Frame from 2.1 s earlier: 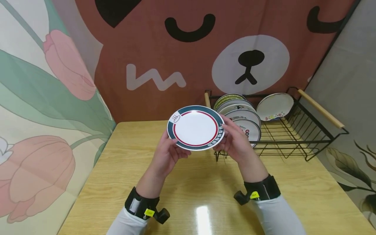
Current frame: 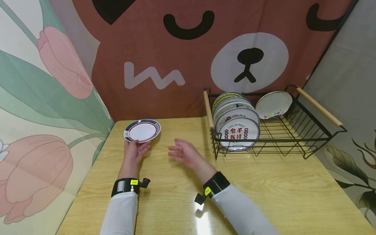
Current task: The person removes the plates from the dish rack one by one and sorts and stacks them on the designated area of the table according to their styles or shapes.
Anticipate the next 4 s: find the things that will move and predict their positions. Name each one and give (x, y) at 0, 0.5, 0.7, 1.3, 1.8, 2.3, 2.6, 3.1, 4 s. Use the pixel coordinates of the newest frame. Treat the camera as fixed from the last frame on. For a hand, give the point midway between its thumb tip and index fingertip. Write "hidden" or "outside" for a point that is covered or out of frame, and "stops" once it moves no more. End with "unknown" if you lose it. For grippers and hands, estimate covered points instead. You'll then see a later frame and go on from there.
left hand: (134, 138) (134, 141) (134, 141) (134, 141) (136, 143) (130, 143) (124, 135) (135, 121) (187, 133)
right hand: (177, 141) (176, 146) (178, 145) (178, 147) (177, 149) (176, 149) (172, 144) (181, 125) (229, 97)

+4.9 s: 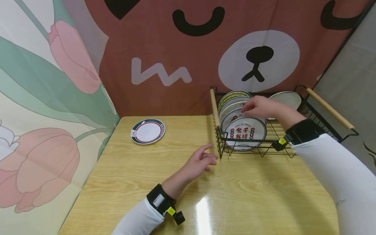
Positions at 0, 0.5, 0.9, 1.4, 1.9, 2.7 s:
white plate with red Chinese characters: (244, 133) (244, 133) (245, 134) (246, 134) (246, 133) (252, 120)
left hand: (216, 150) (215, 150) (213, 149) (213, 148) (212, 147) (210, 145)
right hand: (244, 114) (245, 118) (245, 121) (245, 123) (246, 121) (255, 104)

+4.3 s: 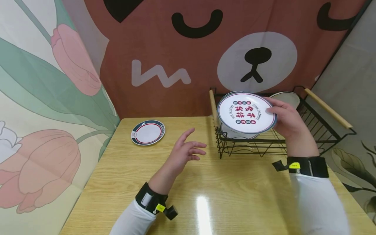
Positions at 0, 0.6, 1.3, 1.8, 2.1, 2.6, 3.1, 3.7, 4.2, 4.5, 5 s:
white plate with red Chinese characters: (247, 113) (225, 131) (212, 132) (211, 132) (211, 132) (205, 127) (184, 115) (164, 114) (155, 120) (149, 125) (148, 130)
left hand: (197, 134) (197, 134) (194, 133) (193, 133) (193, 133) (187, 130) (170, 122) (153, 120) (145, 128) (140, 133) (139, 137)
right hand: (264, 102) (242, 118) (231, 119) (230, 119) (231, 118) (231, 117) (212, 117) (192, 124) (188, 134) (184, 138) (182, 141)

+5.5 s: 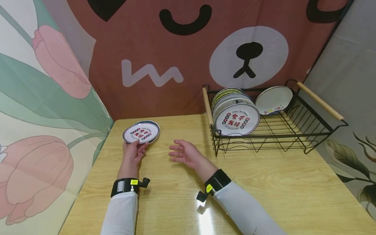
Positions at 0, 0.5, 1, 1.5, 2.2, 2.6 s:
left hand: (133, 139) (132, 141) (133, 142) (134, 144) (136, 125) (159, 121)
right hand: (177, 141) (176, 142) (175, 143) (175, 145) (183, 130) (218, 97)

